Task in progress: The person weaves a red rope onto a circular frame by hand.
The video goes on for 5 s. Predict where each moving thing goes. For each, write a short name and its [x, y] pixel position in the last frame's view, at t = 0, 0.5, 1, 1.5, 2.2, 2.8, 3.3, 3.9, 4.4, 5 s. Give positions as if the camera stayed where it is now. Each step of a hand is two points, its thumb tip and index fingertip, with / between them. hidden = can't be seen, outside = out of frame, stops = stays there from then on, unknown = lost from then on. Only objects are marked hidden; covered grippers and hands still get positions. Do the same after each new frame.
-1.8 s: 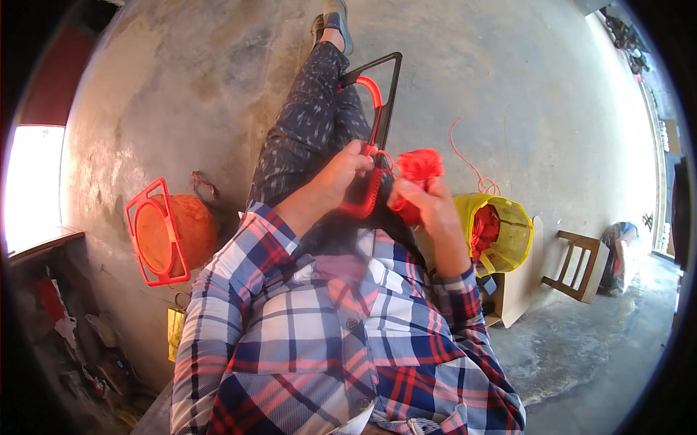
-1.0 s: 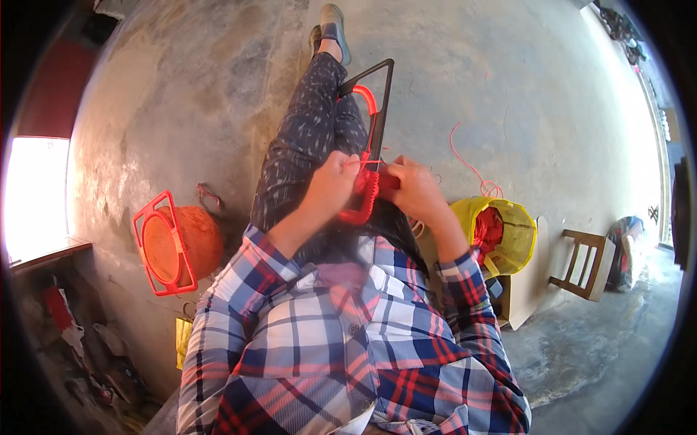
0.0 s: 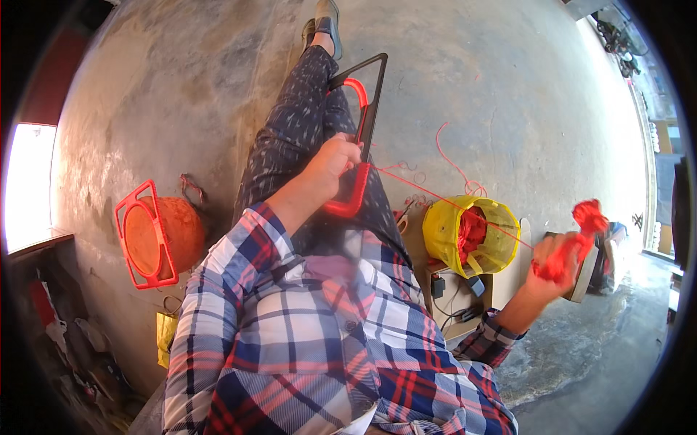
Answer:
black square frame with a ring, partly wrapped in red rope: [353, 133] [359, 130] [359, 130] [359, 130] [360, 137] [359, 121] [355, 131] [361, 119] [361, 132] [357, 132]
bundle of red rope: [568, 244] [399, 202] [329, 174] [376, 158] [505, 219] [561, 296] [362, 165] [394, 140] [451, 173] [427, 190]
left hand: [361, 151]/[364, 145] [402, 211]/[411, 190] [335, 169]/[347, 163] [351, 155]/[359, 138] [367, 165]/[373, 158] [380, 162]/[385, 138] [350, 160]/[339, 159] [359, 127]/[360, 127] [360, 142]/[360, 135] [359, 153]/[359, 138]
right hand: [571, 244]/[569, 235] [418, 215]/[390, 197] [404, 163]/[393, 155] [386, 172]/[388, 155] [536, 184]/[517, 172] [580, 278]/[575, 269] [364, 171]/[363, 160] [418, 145]/[418, 124] [450, 162]/[444, 159] [428, 176]/[419, 166]

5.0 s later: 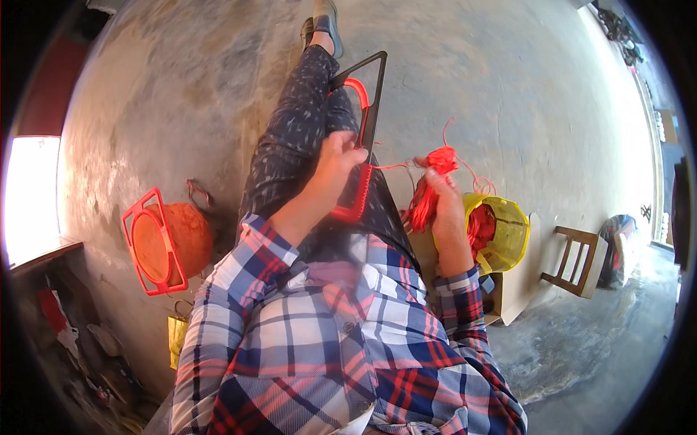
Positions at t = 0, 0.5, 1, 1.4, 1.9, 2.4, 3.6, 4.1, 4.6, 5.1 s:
bundle of red rope: [430, 189] [312, 109] [347, 176] [400, 165] [535, 199] [445, 188] [380, 199] [355, 176] [535, 196] [456, 185]
left hand: [358, 154]/[357, 138] [284, 89]/[304, 83] [335, 178]/[342, 169] [351, 154]/[360, 144] [365, 167]/[375, 158] [360, 173]/[371, 161] [340, 156]/[332, 155] [346, 134]/[352, 152] [368, 141]/[367, 146] [361, 151]/[367, 148]
right hand: [431, 174]/[420, 164] [400, 204]/[369, 188] [366, 194]/[362, 174] [427, 169]/[420, 155] [562, 193]/[559, 186] [435, 187]/[435, 162] [399, 199]/[396, 175] [369, 188]/[377, 158] [540, 179]/[538, 186] [447, 177]/[446, 176]

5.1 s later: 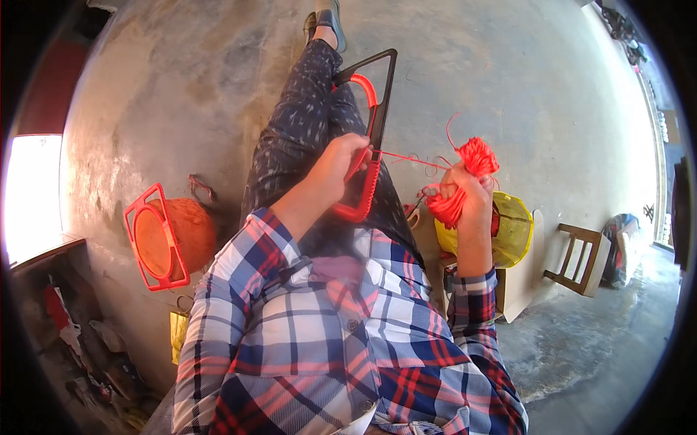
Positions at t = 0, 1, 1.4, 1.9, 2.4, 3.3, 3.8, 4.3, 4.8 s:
black square frame with a ring, partly wrapped in red rope: [360, 130] [360, 125] [360, 124] [365, 132] [362, 130] [359, 130] [368, 115] [360, 128] [361, 130]
bundle of red rope: [462, 182] [330, 154] [407, 150] [522, 199] [422, 199] [370, 174] [375, 157] [481, 169] [443, 191]
left hand: [367, 145]/[373, 142] [329, 156]/[343, 141] [353, 148]/[355, 130] [366, 161]/[377, 152] [370, 154]/[376, 151] [357, 162]/[351, 160] [364, 128]/[364, 138] [364, 138]/[362, 125] [365, 146]/[372, 145]
right hand: [453, 173]/[452, 173] [411, 162]/[401, 154] [419, 161]/[418, 140] [525, 190]/[520, 171] [408, 199]/[413, 188] [378, 178]/[384, 171] [377, 170]/[385, 136] [485, 155]/[476, 146] [431, 178]/[434, 174]

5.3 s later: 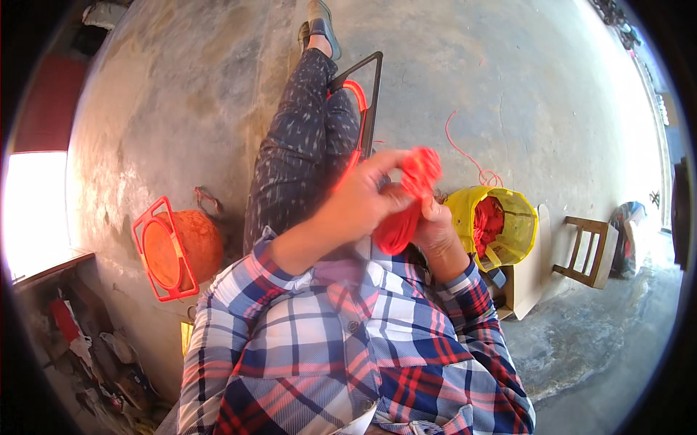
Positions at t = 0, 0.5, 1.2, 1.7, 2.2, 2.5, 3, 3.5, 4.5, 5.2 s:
bundle of red rope: [407, 200] [350, 193] [509, 174] [413, 180] [470, 200] [393, 187] [358, 155] [530, 156] [433, 188] [322, 184]
left hand: [410, 186]/[412, 147] [343, 191]/[357, 176] [361, 162]/[374, 152] [362, 165]/[373, 155] [368, 153]/[370, 136] [349, 149]/[342, 149] [356, 154]/[352, 149] [353, 152]/[355, 132] [399, 184]/[389, 153] [318, 177]/[340, 165]
right hand: [422, 189]/[382, 189] [372, 193]/[366, 172] [543, 164]/[521, 142] [401, 175]/[401, 164] [453, 211]/[460, 195] [402, 194]/[396, 174] [362, 179]/[364, 145] [536, 139]/[530, 132] [438, 167]/[411, 165] [390, 172]/[383, 168]

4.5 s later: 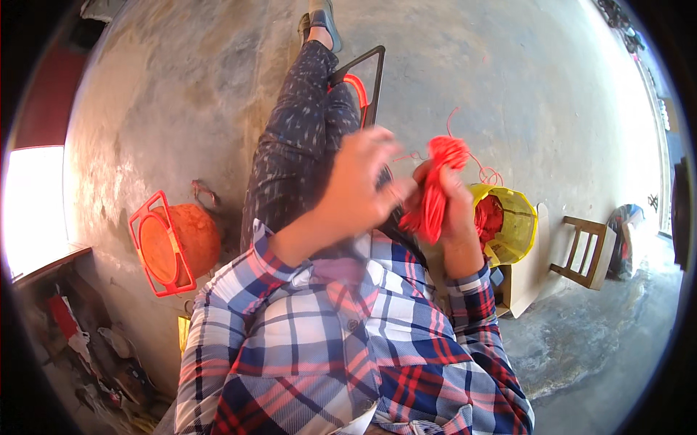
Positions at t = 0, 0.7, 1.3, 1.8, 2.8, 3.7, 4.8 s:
black square frame with a ring, partly wrapped in red rope: [356, 120] [354, 129] [358, 130] [362, 133] [357, 130] stops
bundle of red rope: [438, 187] [325, 179] [484, 138] [443, 173] [400, 181] [560, 179] [464, 182]
left hand: [403, 182]/[395, 150] [321, 171]/[343, 160] [357, 151]/[368, 141] [365, 159]/[378, 149] [352, 137]/[343, 138] [362, 147]/[359, 134] [370, 156]/[372, 155]
right hand: [444, 167]/[416, 163] [394, 169]/[386, 164] [518, 159]/[510, 135] [439, 160]/[436, 155] [408, 186]/[406, 170] [564, 171]/[560, 169] [464, 175]/[456, 168]

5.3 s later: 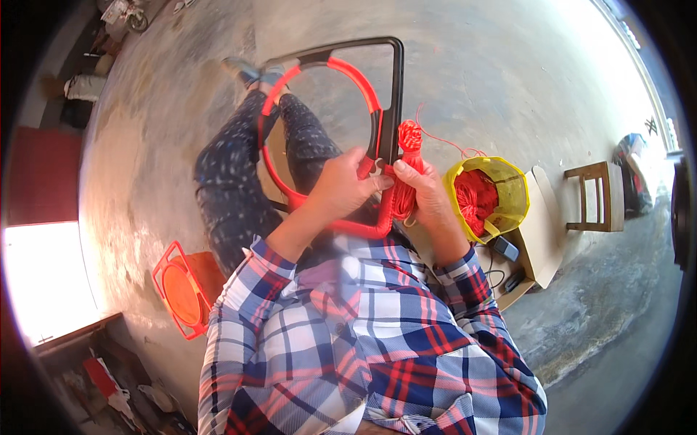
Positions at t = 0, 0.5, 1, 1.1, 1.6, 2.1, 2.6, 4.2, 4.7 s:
black square frame with a ring, partly wrapped in red rope: [327, 135] [241, 151] [260, 208] [259, 208] [258, 206] [244, 205] [237, 208] [240, 218] [235, 222]
bundle of red rope: [407, 169] [372, 158] [342, 196] [345, 198] [342, 188] [342, 213] [340, 213] [306, 217] [340, 164]
left hand: [392, 178]/[376, 167] [335, 169]/[333, 178] [311, 193]/[315, 201] [310, 191]/[314, 198] [315, 197]/[317, 204] [289, 183]/[292, 191] [283, 184]/[286, 192] [293, 249]/[285, 234] [280, 240]/[286, 216]
right hand: [400, 161]/[390, 156] [358, 161]/[345, 153] [328, 202]/[324, 202] [330, 205]/[326, 205] [326, 187]/[321, 191] [329, 223]/[327, 221] [323, 223]/[324, 220] [318, 261]/[301, 248] [362, 177]/[353, 158]

